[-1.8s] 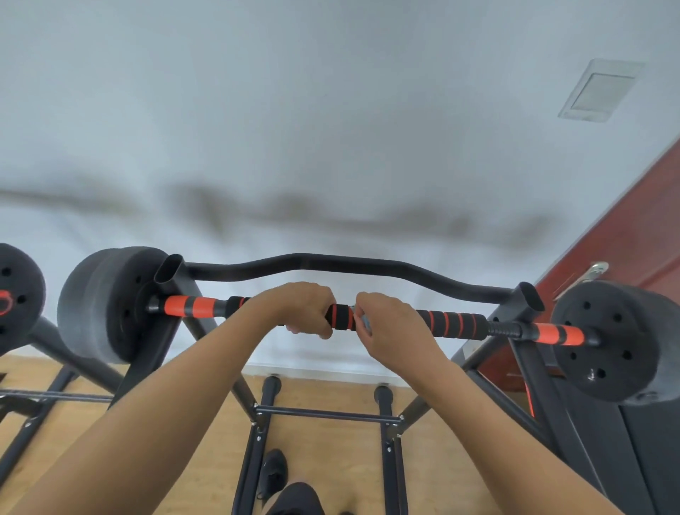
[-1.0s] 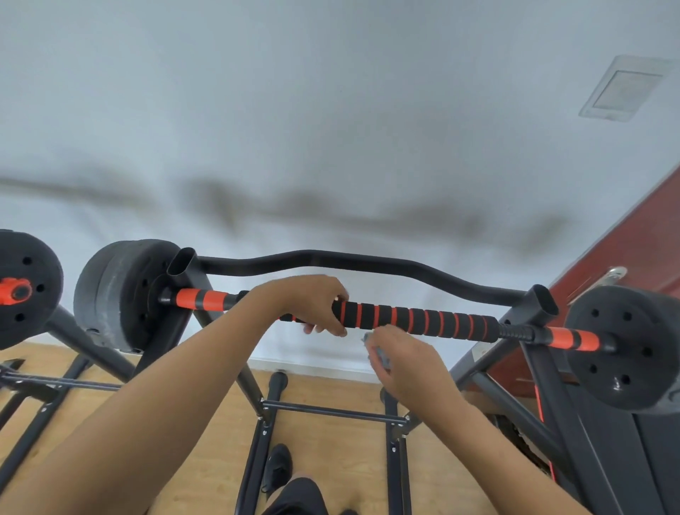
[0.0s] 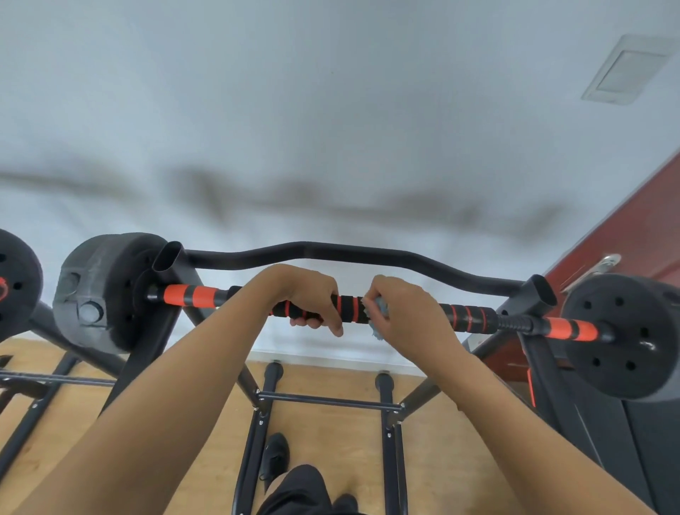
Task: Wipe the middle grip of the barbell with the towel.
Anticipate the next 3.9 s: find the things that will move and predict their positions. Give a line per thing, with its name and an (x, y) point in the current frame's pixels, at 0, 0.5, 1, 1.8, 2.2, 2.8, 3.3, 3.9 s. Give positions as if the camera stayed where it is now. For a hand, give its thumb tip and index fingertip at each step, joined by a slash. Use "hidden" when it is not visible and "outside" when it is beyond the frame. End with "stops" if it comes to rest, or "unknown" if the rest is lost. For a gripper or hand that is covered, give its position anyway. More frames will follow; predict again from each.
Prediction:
small gray-blue towel: (379, 313) (377, 331) (370, 310) (363, 333) (402, 348) (391, 303) (393, 338) (383, 307)
left hand: (339, 330)/(330, 322) (342, 324)/(337, 312) (336, 310)/(329, 306) (336, 328)/(329, 326) (353, 326)/(347, 303) (352, 315)/(337, 309) (350, 326)/(340, 314) (357, 308)/(348, 305)
right hand: (367, 299)/(371, 300) (364, 318)/(368, 319) (362, 303)/(367, 305) (357, 328)/(359, 332) (386, 330)/(392, 337) (377, 287)/(384, 296) (380, 325)/(386, 333) (375, 294)/(383, 302)

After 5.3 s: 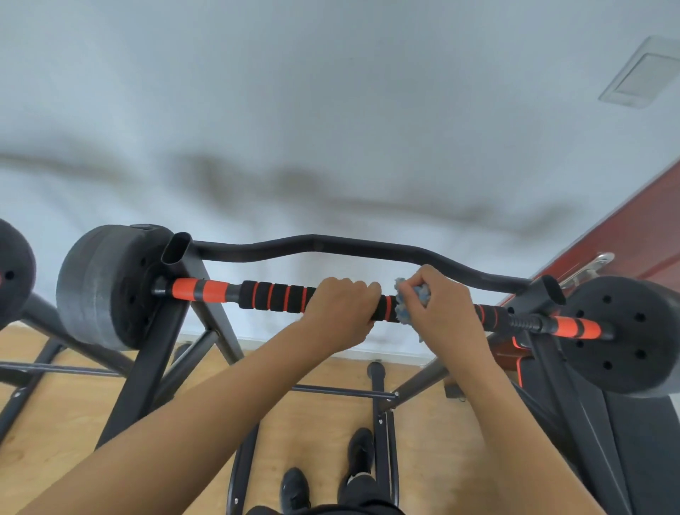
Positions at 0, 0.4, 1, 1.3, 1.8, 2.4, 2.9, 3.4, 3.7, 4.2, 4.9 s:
small gray-blue towel: (411, 301) (399, 329) (406, 309) (405, 348) (401, 309) (397, 317) (413, 301) (415, 325) (409, 305) (403, 311) (427, 298)
left hand: (378, 311)/(368, 296) (360, 321)/(360, 312) (371, 306)/(365, 299) (367, 319)/(368, 308) (371, 326)/(364, 318) (369, 324)/(363, 319) (377, 306)/(362, 300) (366, 320)/(359, 308) (369, 326)/(360, 321) (384, 308)/(366, 296) (379, 312)/(362, 302)
right hand: (399, 280)/(407, 291) (390, 316)/(395, 323) (397, 291)/(403, 296) (396, 331)/(400, 342) (394, 297)/(398, 303) (393, 309)/(395, 311) (402, 283)/(409, 289) (407, 312)/(414, 323) (405, 291)/(410, 299) (395, 295)/(401, 301) (415, 276)/(422, 285)

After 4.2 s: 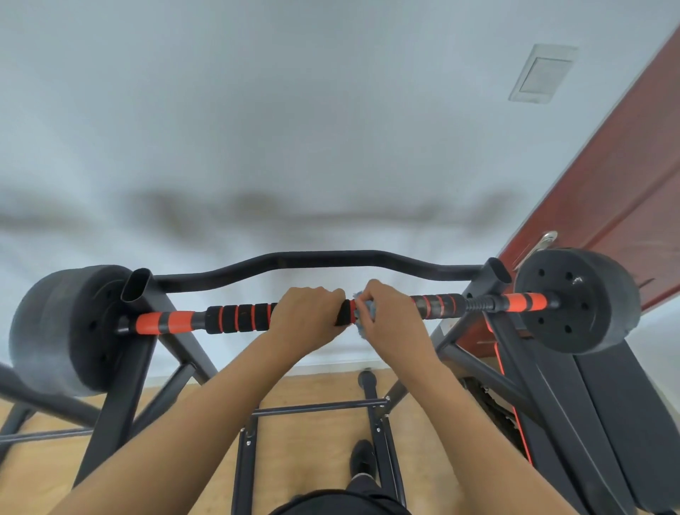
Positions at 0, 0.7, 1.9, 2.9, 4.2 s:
small gray-blue towel: (367, 312) (386, 296) (380, 309) (383, 316) (379, 313)
left hand: (352, 312)/(333, 304) (347, 317)/(331, 310) (359, 316)/(345, 313) (355, 335)/(351, 323) (352, 315)/(348, 313)
right hand: (357, 297)/(364, 303) (372, 277)/(380, 284) (371, 299)/(378, 305) (372, 308)/(380, 317) (370, 304)/(372, 307)

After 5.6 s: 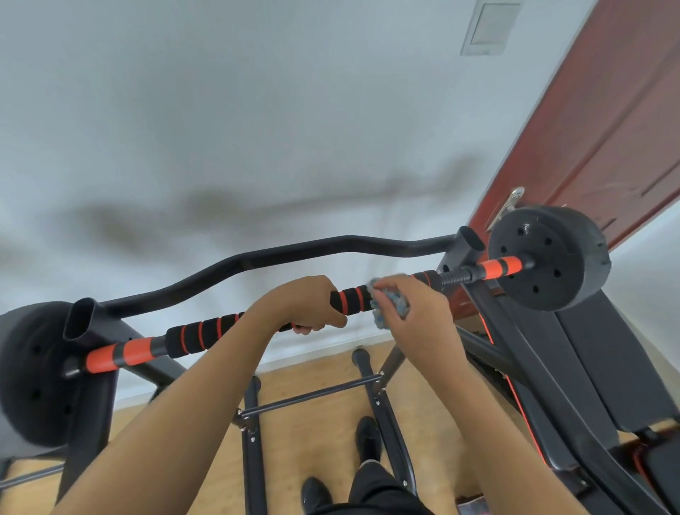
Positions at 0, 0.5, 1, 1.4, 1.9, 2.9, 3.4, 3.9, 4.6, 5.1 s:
small gray-blue towel: (390, 305) (369, 305) (376, 285) (378, 311) (371, 295) (369, 312) (380, 292) (379, 320) (387, 294) (370, 291)
barbell with black and orange foam grip: (320, 308) (319, 321) (318, 318) (317, 321) (315, 310) stops
left hand: (343, 321)/(334, 311) (340, 311)/(332, 308) (341, 310)/(329, 304) (338, 320)/(331, 307) (348, 302)/(331, 296) (351, 310)/(336, 307) (351, 314)/(335, 302) (347, 314)/(333, 308) (341, 310)/(335, 297) (339, 313)/(335, 299)
right hand: (375, 293)/(374, 286) (360, 297)/(363, 295) (359, 274)/(364, 281) (364, 301)/(370, 305) (359, 281)/(362, 290) (362, 296)/(358, 288) (365, 270)/(363, 270) (359, 301)/(356, 304) (371, 288)/(376, 286) (360, 277)/(365, 279)

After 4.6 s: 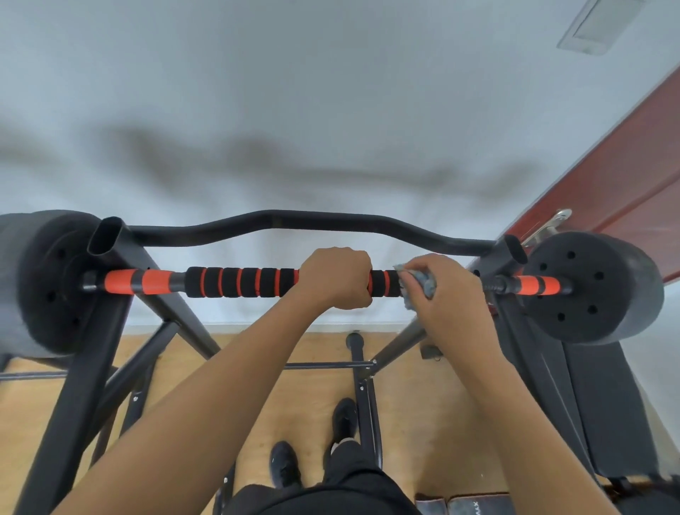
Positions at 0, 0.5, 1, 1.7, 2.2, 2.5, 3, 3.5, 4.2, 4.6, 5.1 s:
small gray-blue towel: (418, 285) (399, 278) (390, 271) (418, 324) (431, 275) (442, 269) (447, 311) (416, 281) (424, 276) (422, 294) (418, 281)
barbell with black and orange foam grip: (337, 282) (332, 284) (334, 283) (334, 284) (336, 294) (337, 301) (343, 294) (336, 283) stops
left hand: (362, 291)/(359, 276) (360, 294)/(358, 278) (362, 290)/(356, 279) (364, 292)/(360, 276) (355, 295)/(357, 291) (350, 288)/(356, 288) (368, 299)/(361, 297) (373, 299)/(357, 284) (378, 282)/(370, 284) (376, 301)/(369, 295) (380, 288)/(369, 286)
right hand: (403, 275)/(408, 274) (392, 262)/(397, 265) (382, 264)/(385, 260) (407, 306)/(405, 306) (419, 255)/(415, 252) (430, 252)/(425, 246) (436, 294)/(430, 296) (408, 271)/(416, 278) (410, 264)/(416, 267) (417, 291)/(414, 290) (409, 272)/(413, 275)

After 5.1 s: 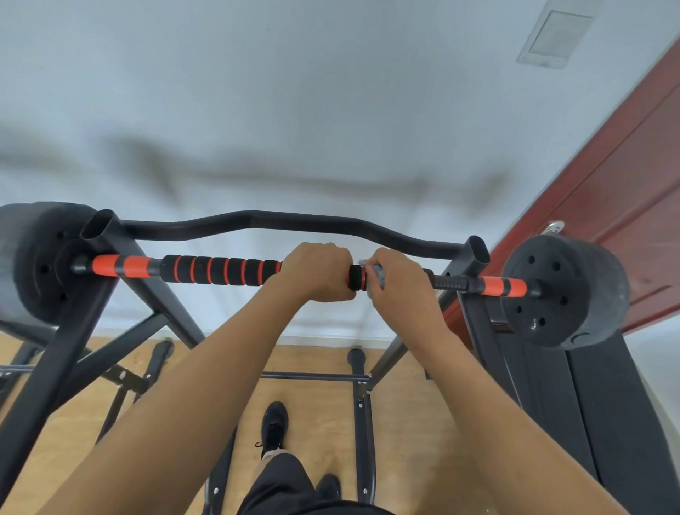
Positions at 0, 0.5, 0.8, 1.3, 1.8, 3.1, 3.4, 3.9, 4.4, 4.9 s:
small gray-blue towel: (375, 274) (380, 299) (370, 284) (368, 285) (370, 268) (392, 265) (366, 272) (388, 286) (365, 318) (375, 271)
left hand: (346, 284)/(334, 280) (349, 290)/(338, 283) (348, 289)/(335, 287) (347, 290)/(336, 286) (344, 292)/(336, 285) (351, 289)/(346, 277) (350, 296)/(341, 292) (362, 288)/(347, 269) (344, 284)/(339, 280) (354, 278)/(345, 272)
right hand: (366, 265)/(371, 269) (371, 289)/(372, 289) (364, 277)/(366, 283) (365, 280)/(367, 285) (369, 256)/(373, 246) (388, 249)/(387, 253) (370, 269)/(372, 263) (382, 272)/(386, 271) (371, 319)/(366, 309) (382, 262)/(384, 263)

